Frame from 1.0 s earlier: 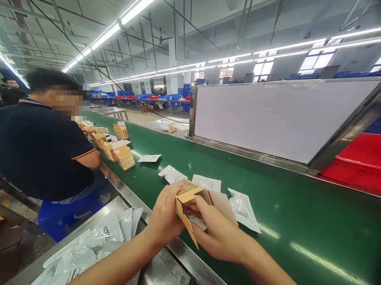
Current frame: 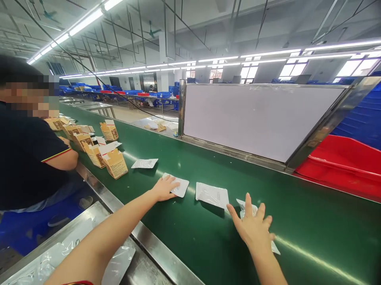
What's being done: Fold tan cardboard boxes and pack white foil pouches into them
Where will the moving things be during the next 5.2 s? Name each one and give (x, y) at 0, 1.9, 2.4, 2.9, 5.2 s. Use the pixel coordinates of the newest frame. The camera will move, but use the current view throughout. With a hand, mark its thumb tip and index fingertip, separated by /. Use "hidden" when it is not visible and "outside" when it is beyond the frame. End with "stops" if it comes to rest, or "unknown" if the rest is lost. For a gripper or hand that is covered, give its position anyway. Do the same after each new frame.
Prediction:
tan cardboard box: (115, 162) (115, 162) (115, 162) (147, 185) (236, 225)
tan cardboard box: (97, 154) (97, 154) (97, 154) (97, 154) (156, 195)
white foil pouch: (145, 164) (145, 164) (163, 188) (178, 167) hidden

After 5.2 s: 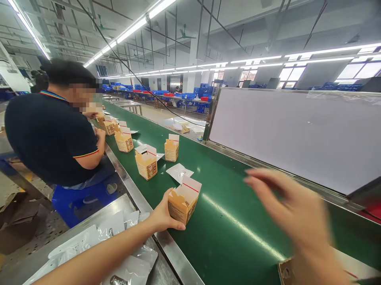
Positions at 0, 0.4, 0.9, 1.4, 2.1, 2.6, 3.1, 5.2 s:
tan cardboard box: (183, 202) (195, 210) (198, 214) (214, 236) (277, 260) outside hidden hidden
tan cardboard box: (146, 164) (146, 164) (146, 164) (146, 164) (146, 164) (178, 191) (165, 190) hidden
tan cardboard box: (171, 148) (171, 148) (171, 148) (171, 148) (171, 148) (171, 148) (171, 148) (184, 213)
white foil pouch: (179, 172) (180, 174) (227, 226) hidden hidden hidden hidden hidden
white foil pouch: (158, 157) (158, 157) (158, 157) (158, 157) (158, 157) (158, 157) (185, 178) hidden
white foil pouch: (142, 148) (142, 148) (142, 148) (142, 148) (142, 148) (142, 148) (142, 148) (189, 181)
left hand: (186, 229)/(173, 189) (187, 234)/(196, 200) (189, 231)/(198, 202) (211, 263)/(213, 225) outside/(242, 236) (187, 208)/(164, 181) (161, 205)/(156, 182) (181, 246)/(181, 205)
right hand: (232, 172)/(225, 166) (180, 175)/(182, 171) (245, 234)/(234, 221) (218, 243)/(213, 246) unknown

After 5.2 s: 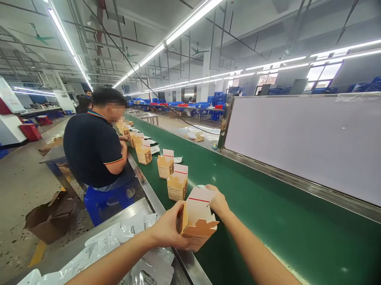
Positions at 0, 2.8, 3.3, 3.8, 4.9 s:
tan cardboard box: (177, 184) (231, 241) hidden hidden hidden
tan cardboard box: (166, 165) (166, 165) (166, 165) (215, 223) (253, 280)
left hand: (195, 248)/(195, 209) (232, 273)/(235, 229) (203, 226)/(195, 206) (204, 238)/(210, 210) (239, 284)/(247, 244)
right hand: (208, 185)/(211, 186) outside/(241, 267) unknown

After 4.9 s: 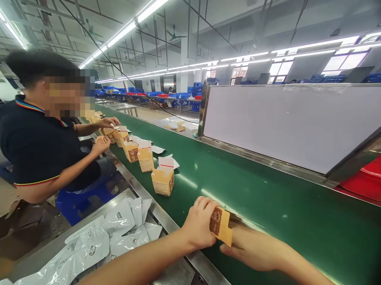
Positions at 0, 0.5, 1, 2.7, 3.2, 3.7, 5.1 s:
tan cardboard box: (163, 179) (163, 179) (175, 180) hidden hidden hidden hidden
tan cardboard box: (146, 158) (146, 158) (146, 158) (146, 158) (179, 179) (183, 183) (283, 236)
tan cardboard box: (132, 150) (132, 150) (132, 150) (132, 150) (132, 150) (132, 150) (185, 184)
white foil pouch: (157, 149) (157, 149) (157, 149) (157, 149) (179, 162) (186, 133) hidden
left hand: (215, 238)/(220, 208) (176, 194)/(155, 173) (181, 202)/(170, 188) (178, 193)/(162, 176) (179, 207)/(181, 184) (178, 207)/(181, 183) (189, 204)/(172, 178)

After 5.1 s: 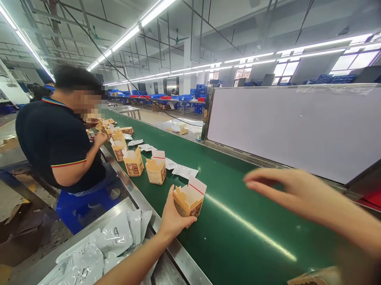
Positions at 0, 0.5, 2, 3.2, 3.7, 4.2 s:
tan cardboard box: (156, 169) (156, 169) (180, 190) (216, 260) outside hidden
tan cardboard box: (133, 162) (133, 162) (133, 162) (133, 162) (133, 162) (184, 209)
white foil pouch: (185, 172) (198, 163) hidden hidden hidden hidden
left hand: (194, 218)/(174, 188) (180, 216)/(176, 191) (186, 209)/(171, 181) (208, 252)/(211, 219) outside/(226, 248) (184, 229)/(180, 191)
right hand: (228, 176)/(226, 175) (202, 167)/(202, 165) (215, 171)/(217, 165) (221, 255)/(206, 240) (283, 283)/(267, 265) (201, 171)/(201, 163)

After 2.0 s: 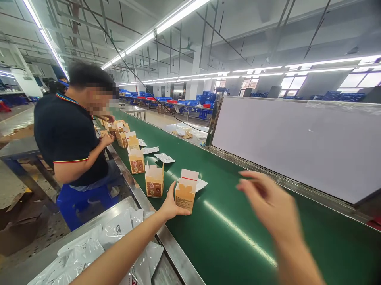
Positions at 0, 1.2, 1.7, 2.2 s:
tan cardboard box: (186, 192) (223, 255) outside hidden
tan cardboard box: (155, 181) (155, 181) (155, 181) (190, 212)
left hand: (189, 213)/(174, 182) (211, 258)/(216, 225) outside/(230, 256) (186, 232)/(183, 193)
right hand: (221, 176)/(223, 171) (226, 262)/(211, 246) outside/(273, 278) (206, 176)/(207, 167)

